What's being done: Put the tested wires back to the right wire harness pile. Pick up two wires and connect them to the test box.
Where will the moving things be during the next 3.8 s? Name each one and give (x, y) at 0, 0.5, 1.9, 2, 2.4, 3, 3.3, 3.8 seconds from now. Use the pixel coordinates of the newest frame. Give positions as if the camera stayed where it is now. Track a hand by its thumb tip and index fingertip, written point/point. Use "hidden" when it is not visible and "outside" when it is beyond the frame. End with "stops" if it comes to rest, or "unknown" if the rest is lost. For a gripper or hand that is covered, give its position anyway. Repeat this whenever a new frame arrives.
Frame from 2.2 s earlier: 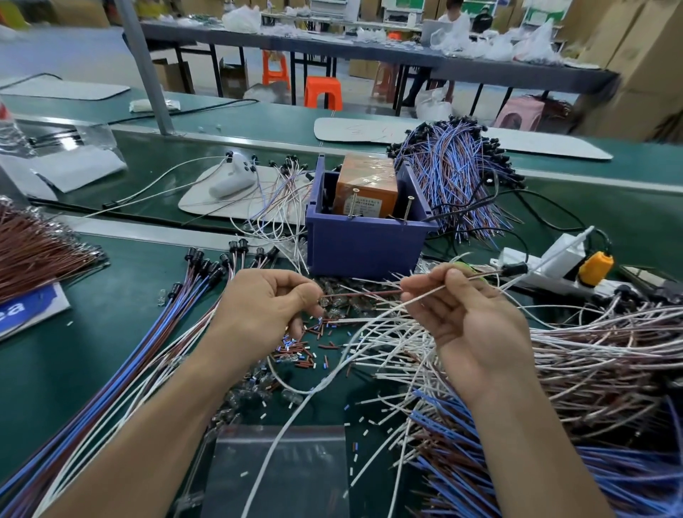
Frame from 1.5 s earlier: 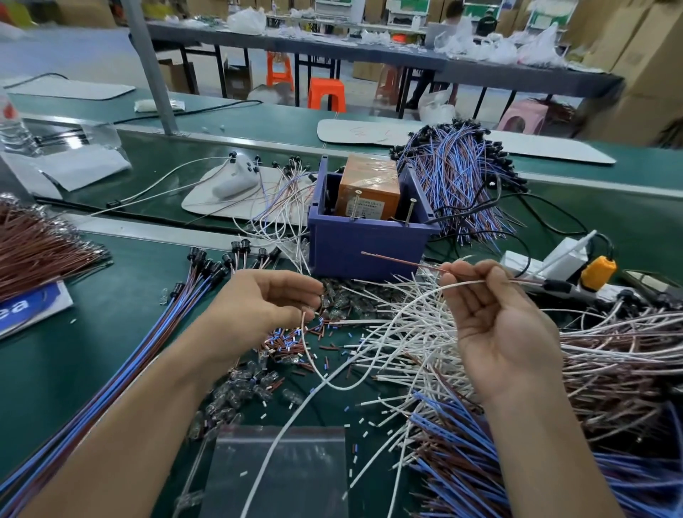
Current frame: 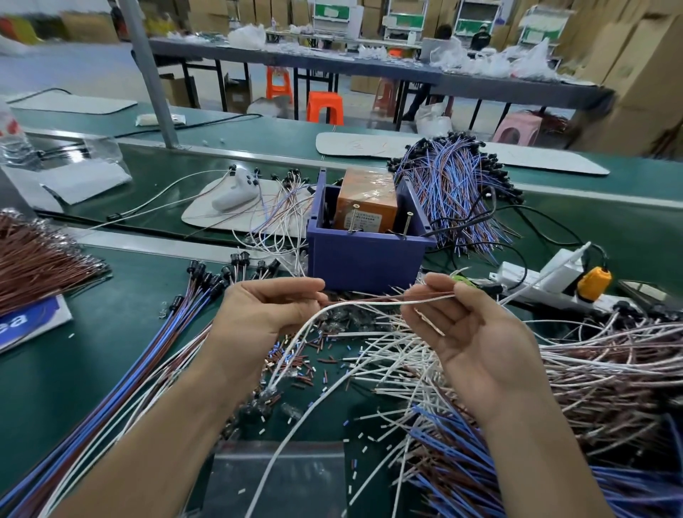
white and brown wire pair with black socket: (395, 302) (399, 326) (418, 317) (425, 313) (486, 253) (499, 230) (498, 233) (503, 237)
small clear bulb: hidden hidden hidden hidden (496, 234) (507, 211) (507, 213) (513, 217)
left hand: (323, 312)/(323, 286) (346, 318)/(348, 281) (362, 332)/(372, 312) (348, 320)/(361, 301) (341, 248)/(341, 246) (322, 222)/(322, 225) (314, 219)/(313, 226) (317, 222)/(317, 229)
right hand: (449, 288)/(421, 284) (350, 332)/(341, 339) (366, 309)/(354, 321) (381, 303)/(368, 306) (414, 266)/(423, 268) (434, 243)/(434, 241) (432, 243)/(433, 244) (441, 240)/(439, 240)

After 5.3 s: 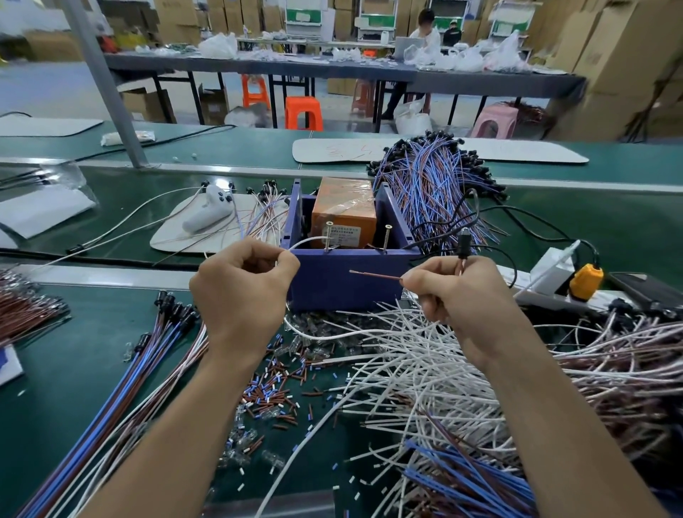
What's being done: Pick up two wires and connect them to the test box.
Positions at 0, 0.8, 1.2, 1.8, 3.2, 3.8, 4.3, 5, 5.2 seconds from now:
white and brown wire pair with black socket: (464, 252) (499, 257) (444, 354) (410, 418) (377, 390) (369, 385) (370, 387) stops
small clear bulb: (465, 232) (501, 232) (422, 316) hidden hidden hidden hidden hidden hidden
left hand: (288, 250)/(287, 260) (307, 243)/(304, 246) (430, 351)/(448, 309) (436, 367)/(381, 440) (387, 343)/(356, 398) (358, 340)/(327, 392) (362, 346)/(336, 404) (379, 334)/(366, 306) (329, 325)/(328, 311)
right hand: (401, 282)/(408, 287) (425, 292)/(430, 299) (406, 418)/(412, 426) (405, 417)/(391, 441) (381, 388)/(364, 418) (368, 385)/(367, 416) (374, 385)/(366, 416) (368, 401)/(362, 425) (370, 397)/(360, 418)

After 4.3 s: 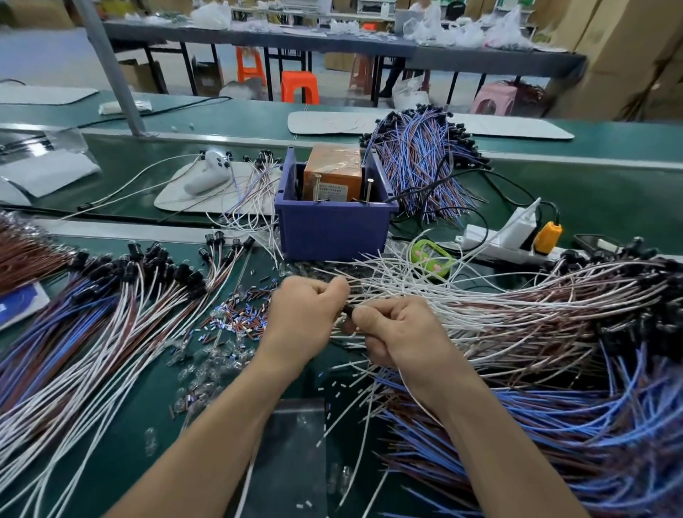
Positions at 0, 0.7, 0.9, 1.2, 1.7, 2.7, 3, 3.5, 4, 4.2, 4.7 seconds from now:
white and brown wire pair with black socket: (350, 312) (347, 315) (348, 313) (350, 309) (350, 309) (368, 314) (377, 311) (366, 319) (361, 317) (361, 317) (360, 323)
small clear bulb: hidden hidden hidden hidden (254, 357) (352, 315) (354, 314) (352, 319) (345, 318) (347, 316) (349, 322)
left hand: (345, 280)/(321, 323) (360, 273)/(350, 251) (317, 264)/(316, 251) (252, 313)/(258, 309) (257, 362)/(260, 341) (344, 318)/(350, 301) (346, 318)/(351, 304) (344, 318)/(348, 292) (344, 311)/(346, 298) (348, 314)/(348, 289) (351, 323)/(349, 313)
right hand: (353, 311)/(347, 335) (348, 321)/(341, 337) (349, 318)/(341, 334) (352, 312)/(343, 329) (352, 312)/(343, 330) (363, 326)/(349, 309) (377, 329)/(360, 306) (358, 337)/(348, 315) (351, 338)/(345, 315) (355, 334)/(346, 318) (349, 342)/(344, 325)

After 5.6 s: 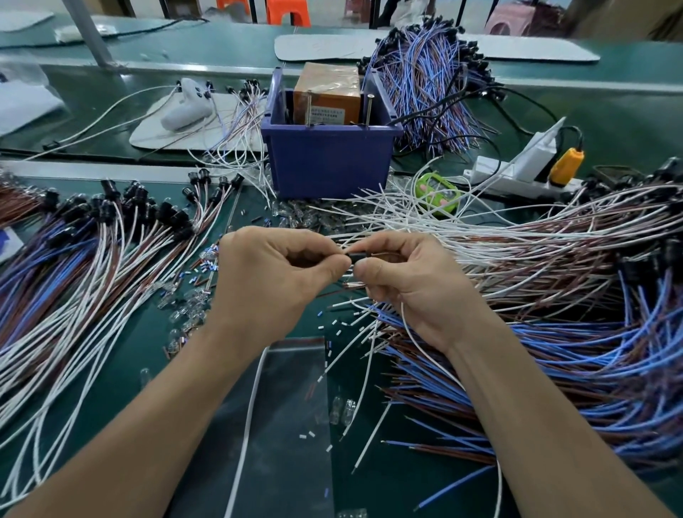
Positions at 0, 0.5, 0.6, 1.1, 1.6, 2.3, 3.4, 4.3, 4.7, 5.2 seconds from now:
white and brown wire pair with black socket: (360, 257) (362, 249) (362, 251) (361, 250) (360, 251) (360, 256) (328, 220) (334, 238) (380, 243) (350, 228)
small clear bulb: (347, 256) (349, 247) (349, 249) (351, 250) (349, 249) (347, 256) (318, 219) (325, 235) (366, 137) hidden
left hand: (349, 255)/(346, 244) (347, 251)/(349, 238) (348, 253)/(349, 240) (355, 255)/(357, 239) (351, 255)/(348, 244) (354, 268)/(346, 252) (324, 227)/(320, 220) (325, 242)/(332, 228) (381, 244)/(374, 213) (350, 240)/(363, 231)
right hand: (346, 273)/(345, 261) (359, 264)/(353, 251) (355, 263)/(354, 252) (356, 258)/(350, 251) (346, 263)/(347, 251) (351, 268)/(348, 256) (320, 229)/(320, 223) (320, 246)/(325, 240) (371, 154)/(367, 146) (407, 160)/(415, 72)

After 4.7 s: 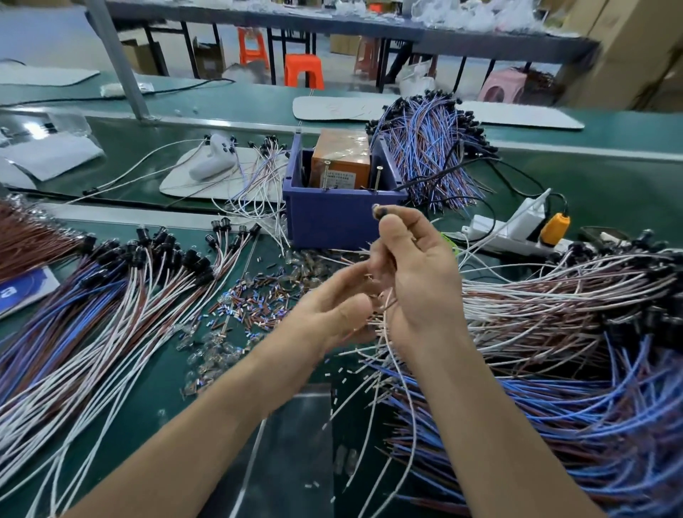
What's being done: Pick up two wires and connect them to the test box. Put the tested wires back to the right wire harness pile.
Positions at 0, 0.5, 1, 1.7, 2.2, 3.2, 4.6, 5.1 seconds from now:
white and brown wire pair with black socket: (386, 299) (360, 284) (349, 277) (405, 222) (349, 241) (421, 204) (403, 253) (507, 281)
left hand: (389, 305)/(382, 270) (359, 294)/(371, 288) (335, 318)/(352, 285) (222, 238)/(243, 210) (270, 228)/(314, 243) (299, 185)/(299, 195) (321, 195)/(327, 205) (379, 251)/(370, 278)
right hand: (380, 221)/(377, 216) (412, 231)/(419, 165) (400, 248)/(377, 253) (439, 214)/(420, 223) (376, 235)/(368, 236) (443, 143)/(438, 142) (459, 235)/(459, 256) (604, 221)/(609, 234)

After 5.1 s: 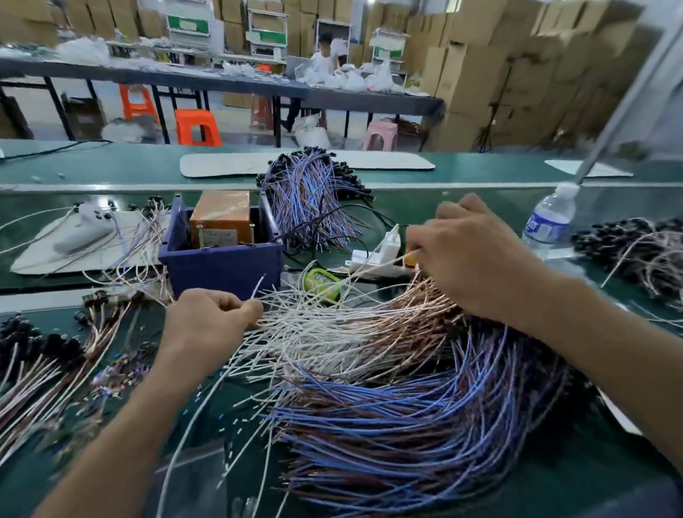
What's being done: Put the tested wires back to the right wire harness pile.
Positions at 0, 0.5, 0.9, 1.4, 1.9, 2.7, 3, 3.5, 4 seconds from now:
blue and brown wire pair with black socket: hidden hidden hidden hidden outside (142, 291) (269, 300) (258, 301) (271, 312)
left hand: (261, 299)/(254, 325) (267, 313)/(258, 351) (219, 314)/(205, 348) outside outside (13, 374)/(29, 369) (133, 338)/(146, 348) (212, 327)/(211, 316) (215, 323)/(215, 313)
right hand: (413, 251)/(418, 259) (420, 321)/(390, 289) (319, 332)/(307, 303) (114, 340)/(87, 344) outside (234, 234)/(217, 240) (250, 290)/(251, 292) (233, 316)/(234, 331) (244, 314)/(235, 323)

